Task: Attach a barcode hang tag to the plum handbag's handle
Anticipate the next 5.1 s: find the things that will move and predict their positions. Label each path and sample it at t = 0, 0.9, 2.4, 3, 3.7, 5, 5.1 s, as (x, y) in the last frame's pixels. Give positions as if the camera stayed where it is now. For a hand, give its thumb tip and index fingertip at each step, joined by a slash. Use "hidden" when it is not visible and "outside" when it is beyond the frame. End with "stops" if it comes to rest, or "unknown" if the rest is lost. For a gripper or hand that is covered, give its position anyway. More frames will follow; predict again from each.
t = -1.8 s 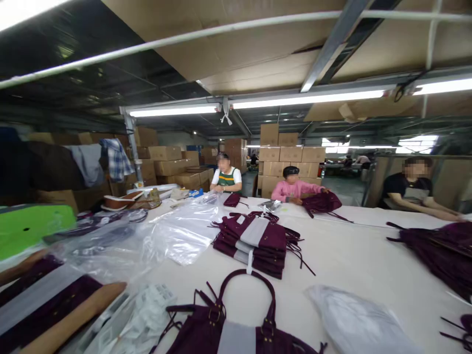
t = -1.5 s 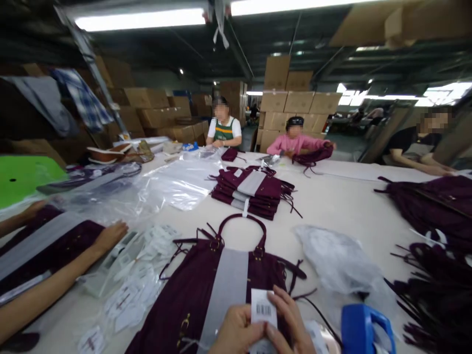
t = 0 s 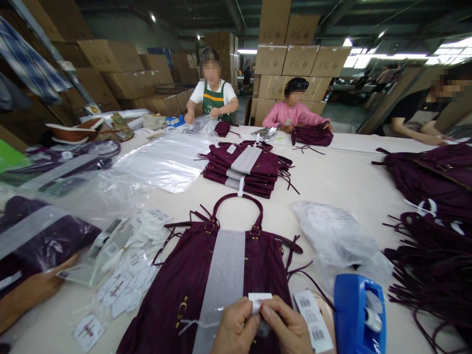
strip of barcode stickers: (260, 307) (317, 343) (314, 326) stops
single barcode sticker: (260, 297) (310, 304) (241, 315) (240, 314) (241, 312) (244, 308) (243, 309)
left hand: (260, 313)/(265, 323) (316, 336)/(319, 316) (226, 335)/(235, 328) (224, 334)/(234, 325) (225, 336)/(239, 317) (231, 316)/(237, 309) (224, 327)/(234, 316)
right hand: (264, 310)/(257, 309) outside/(350, 317) (246, 309)/(249, 317) (244, 309)/(247, 316) (248, 308)/(247, 313) unknown

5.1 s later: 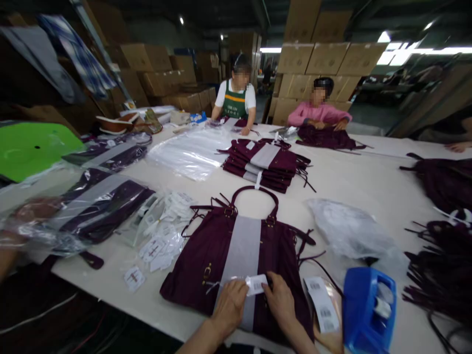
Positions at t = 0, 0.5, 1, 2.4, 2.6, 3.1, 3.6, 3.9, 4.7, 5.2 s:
white hang tag with string: (255, 285) (250, 291) (245, 294) (246, 302) (244, 301) (230, 266) (218, 252) (218, 250) (226, 246) (230, 244)
single barcode sticker: (257, 285) (252, 292) (247, 295) hidden hidden hidden hidden hidden hidden hidden
left hand: (240, 297)/(249, 290) (237, 294)/(236, 281) (239, 292)/(236, 293) (236, 311)/(231, 317) (231, 303)/(228, 308) (201, 257)/(203, 261) (196, 234)/(196, 236) (199, 228)/(198, 232) (221, 225)/(220, 228) (232, 213)/(229, 210)
right hand: (268, 287)/(266, 277) (259, 286)/(259, 286) (255, 287)/(257, 289) (257, 296)/(257, 292) (244, 294)/(250, 285) (233, 260)/(242, 259) (224, 250)/(234, 251) (223, 248)/(232, 250) (220, 226)/(219, 231) (231, 215)/(230, 224)

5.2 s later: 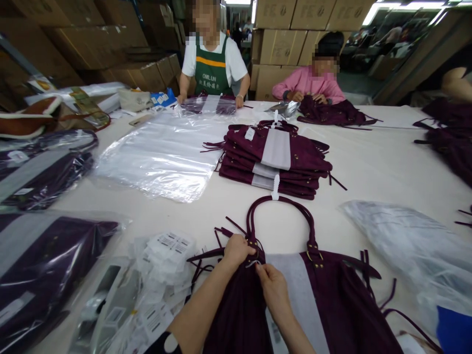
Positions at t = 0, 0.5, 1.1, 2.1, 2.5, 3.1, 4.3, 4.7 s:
white hang tag with string: (274, 329) (268, 324) (269, 323) (254, 297) (254, 294) stops
left hand: (252, 252)/(247, 248) (256, 252)/(250, 257) (253, 253)/(248, 258) (229, 251)/(236, 248) (228, 249)/(235, 246) (233, 248)/(238, 231) (238, 248)/(239, 248) (239, 247)/(240, 247)
right hand: (257, 264)/(257, 278) (257, 258)/(254, 269) (256, 259)/(254, 269) (245, 250)/(241, 243) (244, 249)/(240, 247) (243, 249)/(242, 251) stops

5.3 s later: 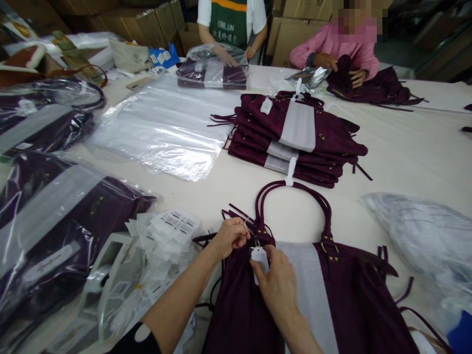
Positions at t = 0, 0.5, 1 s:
left hand: (245, 234)/(244, 231) (244, 246)/(241, 247) (250, 278)/(245, 276)
right hand: (255, 257)/(261, 246) (258, 264)/(256, 265) (246, 266)/(248, 262)

